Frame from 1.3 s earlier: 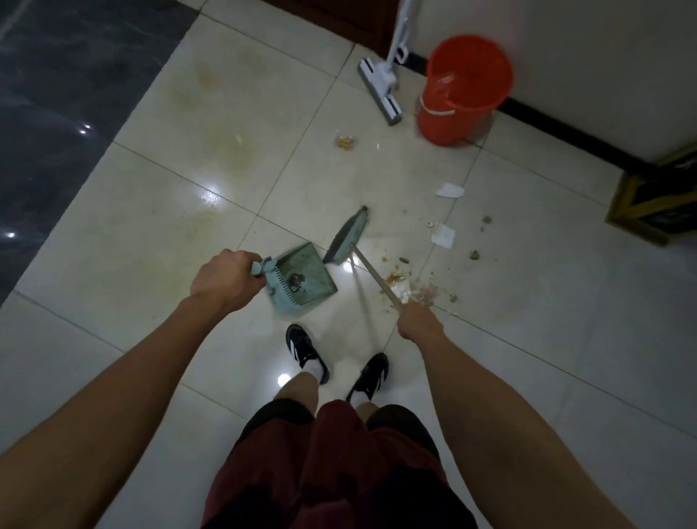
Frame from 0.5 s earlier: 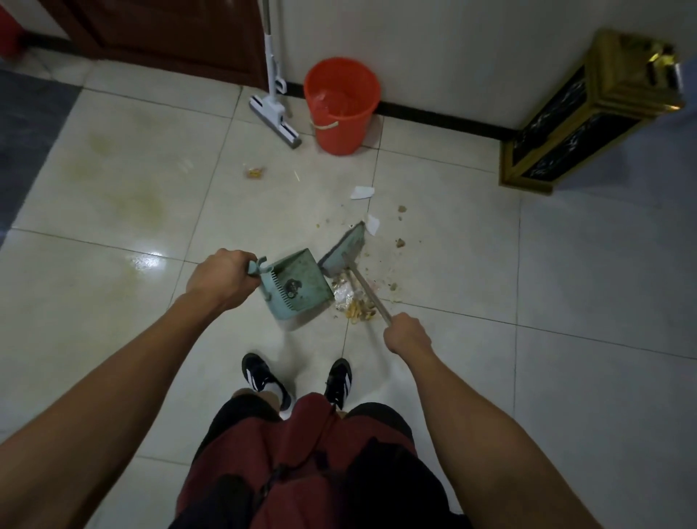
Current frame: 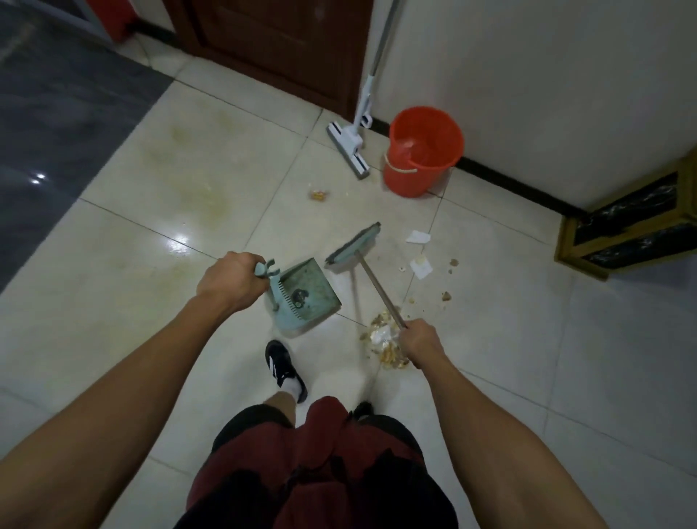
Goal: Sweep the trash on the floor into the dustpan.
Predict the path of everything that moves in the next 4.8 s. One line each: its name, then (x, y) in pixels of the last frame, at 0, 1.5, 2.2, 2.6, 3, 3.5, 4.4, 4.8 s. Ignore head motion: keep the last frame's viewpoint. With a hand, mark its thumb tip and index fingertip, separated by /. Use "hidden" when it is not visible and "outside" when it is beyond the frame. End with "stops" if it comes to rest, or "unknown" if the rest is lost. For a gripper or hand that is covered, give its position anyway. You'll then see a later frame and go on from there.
green long-handled dustpan: (303, 294) (297, 152) (310, 205) (353, 254) (386, 276) (399, 213) (421, 178) (421, 223)
green broom with yellow-tipped handle: (364, 263) (337, 163) (370, 243) (405, 292) (432, 308) (449, 225) (467, 222) (455, 285)
orange food scrap: (318, 194) (337, 203) hidden hidden hidden hidden hidden hidden
white paper scrap: (421, 267) (421, 267) (421, 267) (421, 267) (421, 267) (421, 267) (465, 224) hidden
left hand: (265, 281)/(263, 283) (267, 139)/(263, 144) (290, 189)/(290, 191) (337, 233)/(338, 231) (370, 245)/(369, 242) (386, 187)/(382, 189) (407, 156)/(406, 155) (414, 196)/(410, 195)
right hand: (405, 334)/(401, 333) (373, 215)/(371, 219) (381, 313)/(381, 313) (407, 367)/(408, 365) (432, 375)/(431, 376) (443, 298)/(440, 299) (446, 273)/(445, 279) (412, 335)/(409, 340)

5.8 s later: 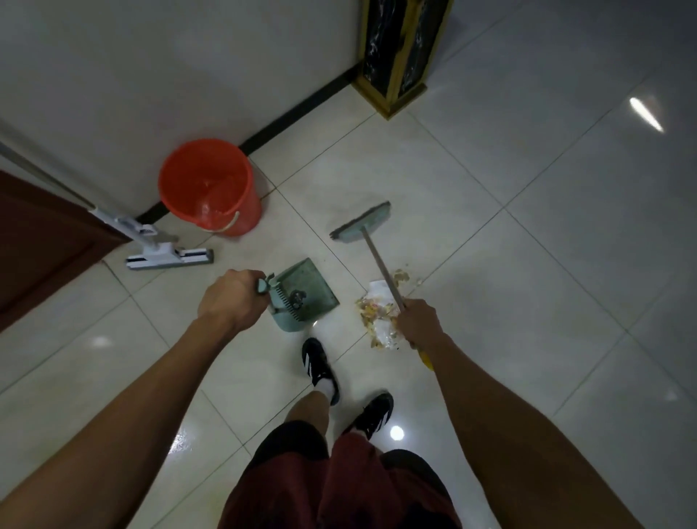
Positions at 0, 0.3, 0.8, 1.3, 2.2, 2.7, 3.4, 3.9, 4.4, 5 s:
green long-handled dustpan: (302, 294) (276, 266) (292, 268) (314, 333) (285, 304) (364, 331) (377, 377) (379, 369) (372, 379) (328, 394)
green broom with yellow-tipped handle: (369, 241) (339, 209) (361, 253) (395, 316) (360, 279) (430, 322) (458, 282) (466, 298) (435, 348) (358, 383)
pile of food scraps and wrappers: (381, 316) (381, 316) (381, 316) (381, 316) (381, 316) (381, 316) (381, 316) (381, 316) (416, 350) (332, 372)
left hand: (267, 295)/(264, 293) (242, 269)/(241, 269) (260, 271)/(259, 271) (282, 342)/(280, 336) (252, 295)/(252, 295) (331, 335)/(330, 330) (343, 380)/(340, 380) (348, 372)/(345, 367) (345, 376)/(343, 372) (308, 397)/(306, 389)
right hand: (405, 317)/(400, 315) (373, 261)/(370, 257) (379, 330)/(383, 330) (428, 397)/(425, 393) (401, 352)/(401, 349) (476, 398)/(475, 391) (491, 379)/(486, 372) (493, 374)/(488, 363) (467, 438)/(462, 415) (408, 489)/(403, 455)

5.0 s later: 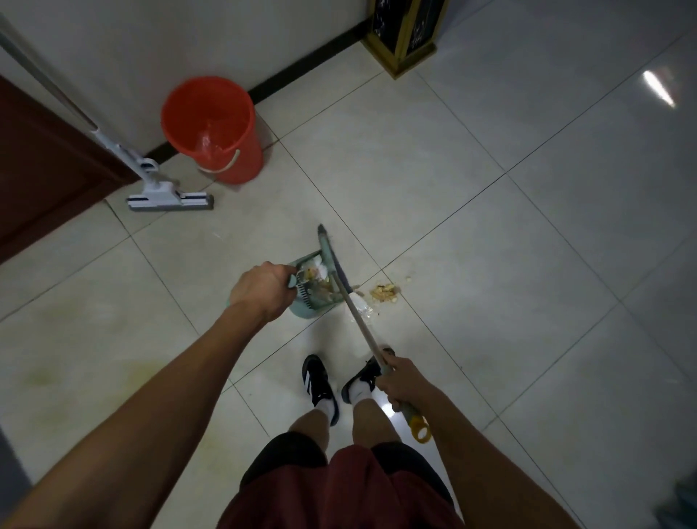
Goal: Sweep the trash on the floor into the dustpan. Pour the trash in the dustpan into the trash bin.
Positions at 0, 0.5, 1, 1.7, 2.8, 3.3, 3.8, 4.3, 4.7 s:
green long-handled dustpan: (313, 287) (301, 308) (332, 358) (344, 376) (286, 322) (304, 264) (300, 186) (159, 92) (69, 51)
green broom with yellow-tipped handle: (344, 292) (379, 285) (450, 309) (373, 360) (324, 278) (365, 218) (375, 184) (322, 141) (256, 109)
pile of food scraps and wrappers: (319, 279) (311, 289) (318, 324) (338, 338) (289, 286) (287, 242) (278, 168) (170, 88) (111, 61)
left hand: (293, 285)/(292, 281) (272, 308)/(275, 301) (293, 361)/(293, 362) (306, 383)/(306, 380) (243, 336)/(242, 339) (241, 290)/(239, 292) (197, 226)/(188, 220) (70, 147)/(62, 144) (38, 104)/(40, 92)
right hand: (385, 385)/(383, 362) (422, 396)/(424, 363) (482, 394)/(481, 377) (422, 449)/(414, 431) (416, 367)/(400, 328) (432, 290)/(413, 265) (429, 251)/(422, 249) (379, 211)/(374, 211) (323, 179)/(318, 176)

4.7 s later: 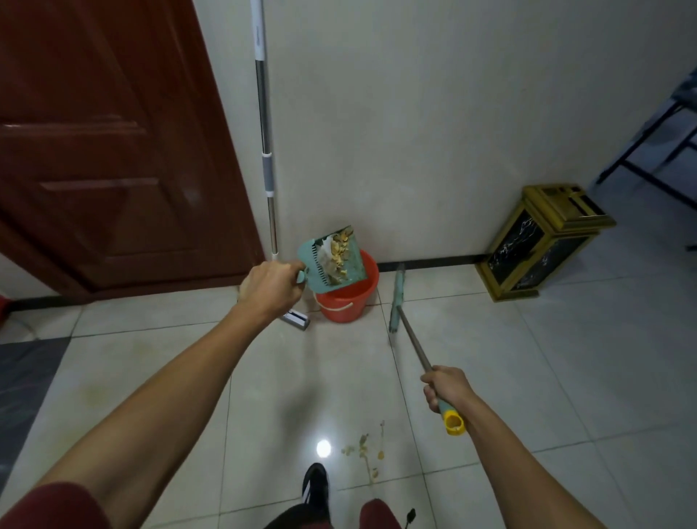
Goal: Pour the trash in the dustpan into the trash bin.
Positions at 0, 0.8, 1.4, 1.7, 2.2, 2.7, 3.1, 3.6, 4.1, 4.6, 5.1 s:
green long-handled dustpan: (330, 261) (329, 236) (337, 233) (343, 243) (342, 234) (370, 268) (375, 348) (339, 468) outside outside outside
green broom with yellow-tipped handle: (403, 317) (393, 299) (391, 304) (394, 312) (402, 318) (421, 345) (439, 404) (438, 440) (420, 478) outside outside
pile of food scraps and wrappers: (334, 256) (334, 240) (348, 257) (353, 270) hidden hidden hidden hidden hidden hidden hidden
left hand: (300, 278)/(302, 271) (320, 272)/(323, 271) (337, 271)/(336, 272) (339, 285)/(340, 284) (345, 277)/(349, 274) (357, 298)/(359, 294) (345, 398)/(346, 382) (319, 524)/(317, 505) outside outside outside
right hand: (428, 386)/(426, 383) (406, 362)/(404, 356) (404, 366)/(401, 360) (406, 374)/(403, 369) (412, 378)/(409, 376) (440, 405)/(439, 407) (481, 477)/(482, 480) (484, 514)/(482, 513) outside outside outside

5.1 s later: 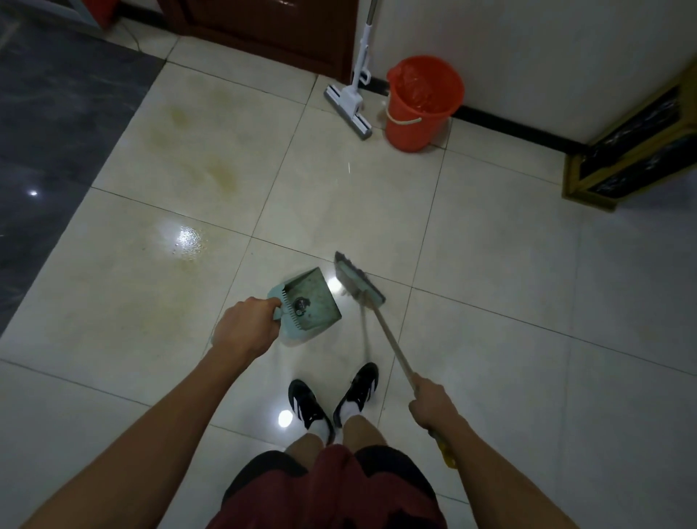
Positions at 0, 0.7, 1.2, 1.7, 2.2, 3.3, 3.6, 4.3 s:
green long-handled dustpan: (305, 305) (313, 307) (303, 316) (276, 340) (270, 333) (233, 345) (230, 349) (201, 368)
green broom with yellow-tipped handle: (371, 302) (376, 311) (333, 316) (350, 303) (336, 312) (299, 323) (271, 324) (273, 304)
left hand: (276, 313)/(276, 312) (281, 301)/(281, 301) (276, 308)/(278, 308) (236, 332)/(236, 333) (228, 329)/(225, 331) (196, 346)/(196, 346) (203, 347)/(203, 346) (161, 378)/(162, 378)
right hand: (417, 400)/(415, 372) (403, 398)/(402, 373) (387, 403)/(375, 374) (406, 400)/(404, 365) (378, 403)/(376, 371) (348, 399)/(343, 377) (346, 410)/(339, 379) (339, 380)/(334, 347)

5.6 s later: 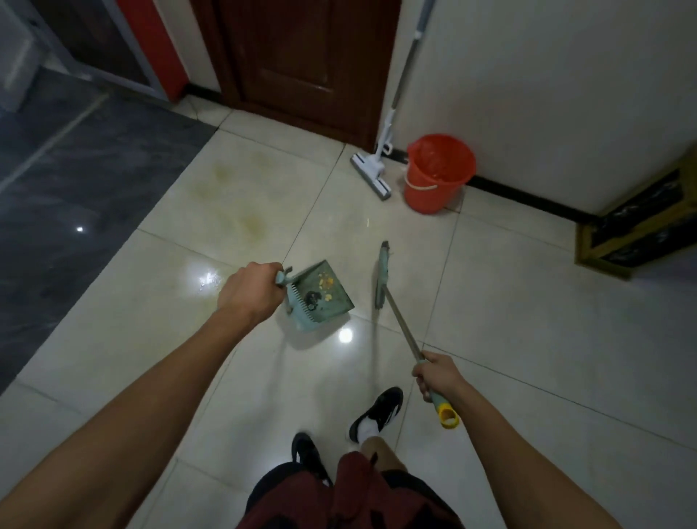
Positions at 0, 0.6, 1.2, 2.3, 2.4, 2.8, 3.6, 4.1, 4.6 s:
green long-handled dustpan: (317, 296) (461, 141) (491, 53) (539, 71) (541, 84) (570, 80) (511, 94) (468, 194) (547, 193)
green broom with yellow-tipped handle: (389, 296) (502, 228) (517, 173) (554, 180) (554, 182) (557, 190) (522, 209) (520, 227) (582, 210)
left hand: (282, 286)/(279, 290) (421, 122)/(414, 124) (466, 63)/(470, 66) (525, 110)/(521, 112) (530, 126)/(525, 124) (557, 118)/(551, 119) (481, 120)/(482, 119) (444, 211)/(440, 213) (522, 198)/(521, 201)
right hand: (420, 380)/(414, 368) (518, 292)/(513, 287) (525, 225)/(524, 219) (559, 225)/(557, 222) (560, 228)/(558, 225) (568, 236)/(568, 231) (547, 250)/(546, 249) (554, 272)/(553, 276) (607, 250)/(605, 253)

